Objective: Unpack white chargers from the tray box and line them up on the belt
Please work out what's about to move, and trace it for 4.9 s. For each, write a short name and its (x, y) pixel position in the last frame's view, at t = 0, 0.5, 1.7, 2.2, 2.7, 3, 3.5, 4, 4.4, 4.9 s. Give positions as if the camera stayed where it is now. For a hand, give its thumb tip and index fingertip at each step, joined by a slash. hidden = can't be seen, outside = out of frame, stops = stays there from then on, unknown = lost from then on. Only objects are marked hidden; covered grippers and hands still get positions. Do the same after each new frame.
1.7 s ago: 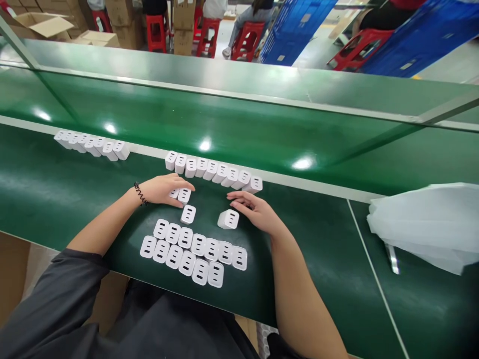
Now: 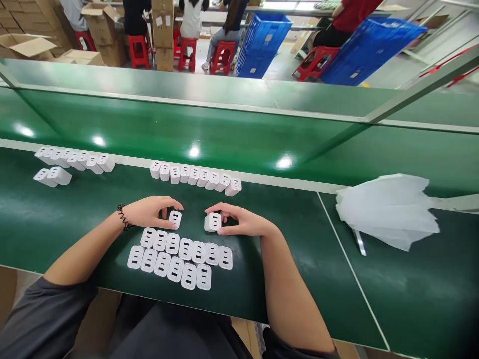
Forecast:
white charger: (174, 219) (175, 216) (151, 194) (151, 182) stops
white charger: (213, 221) (189, 216) (161, 195) (162, 184) stops
white charger: (148, 237) (148, 237) (148, 237) (148, 237) (138, 232) (146, 218) (161, 200) (151, 207) (147, 221) (150, 221)
left hand: (176, 225)/(181, 211) (176, 229)/(183, 209) (160, 202)/(164, 188) (157, 189)/(156, 172) (134, 240)/(142, 223) (141, 223)/(148, 216) (163, 207)/(171, 180) (165, 199)/(157, 203) (164, 222)/(160, 214) (161, 224)/(159, 217)
right hand: (218, 230)/(206, 213) (195, 227)/(189, 202) (194, 220)/(186, 201) (193, 221)/(185, 204) (193, 224)/(183, 212) (193, 224)/(183, 211) (193, 223)/(184, 211) (193, 222)/(184, 211) (192, 222)/(184, 212) (193, 226)/(184, 214)

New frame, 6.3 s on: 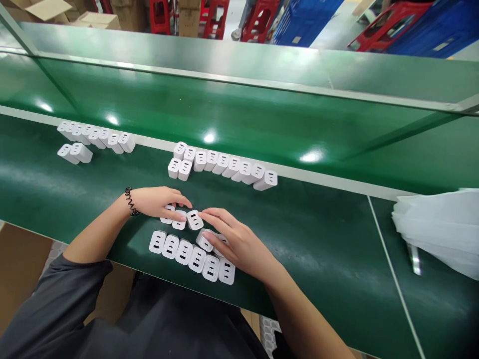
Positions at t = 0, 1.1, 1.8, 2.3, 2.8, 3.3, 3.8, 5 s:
white charger: (205, 239) (206, 232) (209, 230) stops
white charger: (221, 244) (220, 245) (222, 236) stops
white charger: (236, 249) (236, 249) (236, 249) (236, 249) (236, 249) (244, 242) (244, 239) (237, 234)
white charger: (252, 256) (252, 256) (252, 256) (252, 256) (255, 254) (262, 247) (262, 252) hidden
right hand: (205, 235)/(195, 219) (210, 232)/(201, 222) (224, 247)/(210, 226) (221, 220)/(220, 222) (251, 269)/(232, 237) (258, 257)/(239, 243) (260, 262)/(244, 227) (234, 250)/(232, 223)

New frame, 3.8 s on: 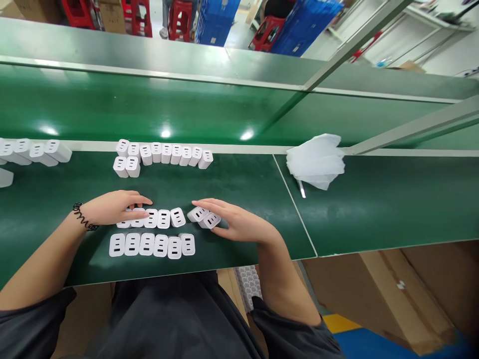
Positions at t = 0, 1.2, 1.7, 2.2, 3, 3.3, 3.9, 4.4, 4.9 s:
white charger: (212, 219) hidden hidden hidden (201, 215) (204, 212) (204, 218) stops
right hand: (212, 228)/(193, 204) (190, 226)/(184, 204) unknown

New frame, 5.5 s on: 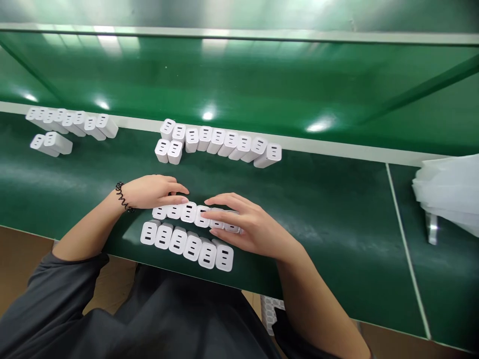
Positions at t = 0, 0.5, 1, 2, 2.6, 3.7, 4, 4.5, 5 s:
white charger: (174, 209) (174, 209) (174, 208) (167, 188) (160, 185) hidden hidden hidden hidden
white charger: (189, 211) (188, 211) (188, 211) (178, 187) (171, 185) hidden hidden hidden (172, 179)
white charger: (203, 215) (203, 216) (204, 205) (188, 212) (194, 212) (200, 210) (201, 210) (199, 213) (193, 219)
left hand: (187, 199)/(187, 194) (182, 195)/(183, 190) (181, 203)/(183, 197) (178, 189)/(190, 179) (177, 188)/(187, 183) (187, 208)/(188, 211) (187, 211)/(190, 211) (188, 221)/(183, 217) (190, 226)/(170, 216)
right hand: (213, 228)/(202, 218) (210, 229)/(199, 221) (212, 219)/(203, 209) (184, 207)/(180, 191) (193, 217)/(185, 199) (204, 212)/(193, 193) (202, 212)/(193, 192) (194, 222)/(190, 198) (192, 232)/(184, 199)

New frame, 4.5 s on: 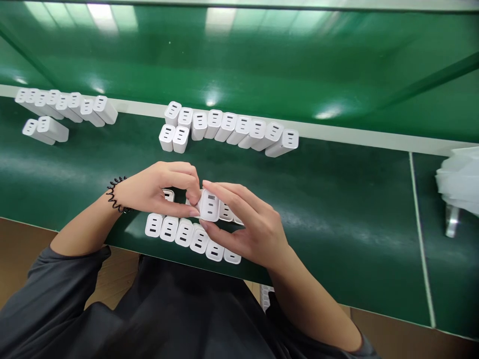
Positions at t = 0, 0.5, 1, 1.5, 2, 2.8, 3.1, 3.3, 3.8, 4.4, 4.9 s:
white charger: (168, 196) (168, 196) (168, 196) (168, 196) (168, 196) (168, 196) (168, 196) (168, 196) (170, 196) (173, 197) (186, 185)
white charger: hidden (180, 167) (180, 167) (180, 167) (180, 167) (178, 177) (178, 176) (170, 171) (154, 172) stops
white charger: (208, 204) (201, 211) (223, 207) (223, 208) (221, 203) (193, 179) (192, 175) (184, 171) (168, 172) stops
left hand: (198, 214)/(192, 209) (200, 219)/(178, 208) (202, 214)/(199, 211) (204, 216)/(200, 215) (203, 204)/(197, 208) (192, 195)/(195, 167) (196, 183)/(200, 166) (187, 181)/(193, 163) (168, 181)/(177, 167) (166, 182)/(173, 167) (167, 184)/(174, 165)
right hand: (204, 215)/(201, 189) (202, 226)/(195, 190) (211, 206)/(219, 188) (211, 207)/(215, 188) (212, 204)/(214, 182) (207, 195)/(196, 183) (203, 197)/(192, 182) (186, 218)/(175, 203) (182, 224)/(175, 210) (192, 190)/(186, 186) (192, 191)/(191, 179)

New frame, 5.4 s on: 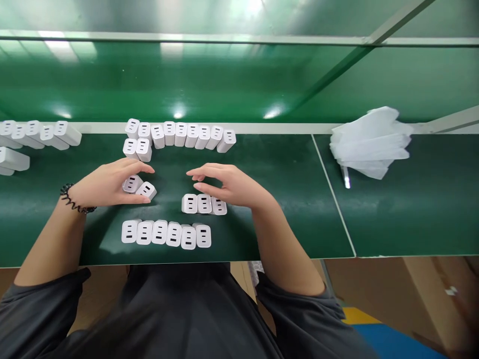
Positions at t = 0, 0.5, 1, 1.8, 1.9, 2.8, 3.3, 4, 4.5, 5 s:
white charger: (147, 190) hidden hidden (140, 192) (135, 192) hidden hidden hidden hidden hidden
white charger: (107, 180) (107, 180) (107, 180) (107, 180) (104, 178) (68, 178) (15, 170) (19, 169) (22, 169) (18, 162)
white charger: (132, 184) (99, 172) (53, 155) stops
white charger: (190, 203) (190, 203) (190, 203) (155, 193) (151, 193) (125, 182) (83, 169) (73, 157) stops
white charger: (204, 203) (204, 203) (204, 203) (205, 204) (205, 204) (202, 205) (177, 180) (169, 171) (158, 162) (152, 161)
white charger: (219, 205) (219, 205) (219, 205) (219, 206) (219, 205) (218, 205) (192, 181) (183, 172) (172, 164) (165, 165)
left hand: (149, 200)/(152, 174) (178, 215)/(184, 189) (190, 220)/(200, 191) (153, 203)/(164, 186) (149, 203)/(158, 184) (128, 193)/(136, 181) (91, 171)/(92, 159) (69, 163)/(52, 143) (7, 169)/(24, 186) (30, 168)/(52, 176)
right hand: (194, 184)/(185, 176) (221, 194)/(211, 187) (223, 219)/(207, 195) (220, 219)/(205, 196) (221, 219)/(204, 196) (205, 218)/(191, 191) (179, 188)/(173, 171) (169, 177)/(166, 160) (157, 168)/(157, 150) (167, 166)/(165, 144)

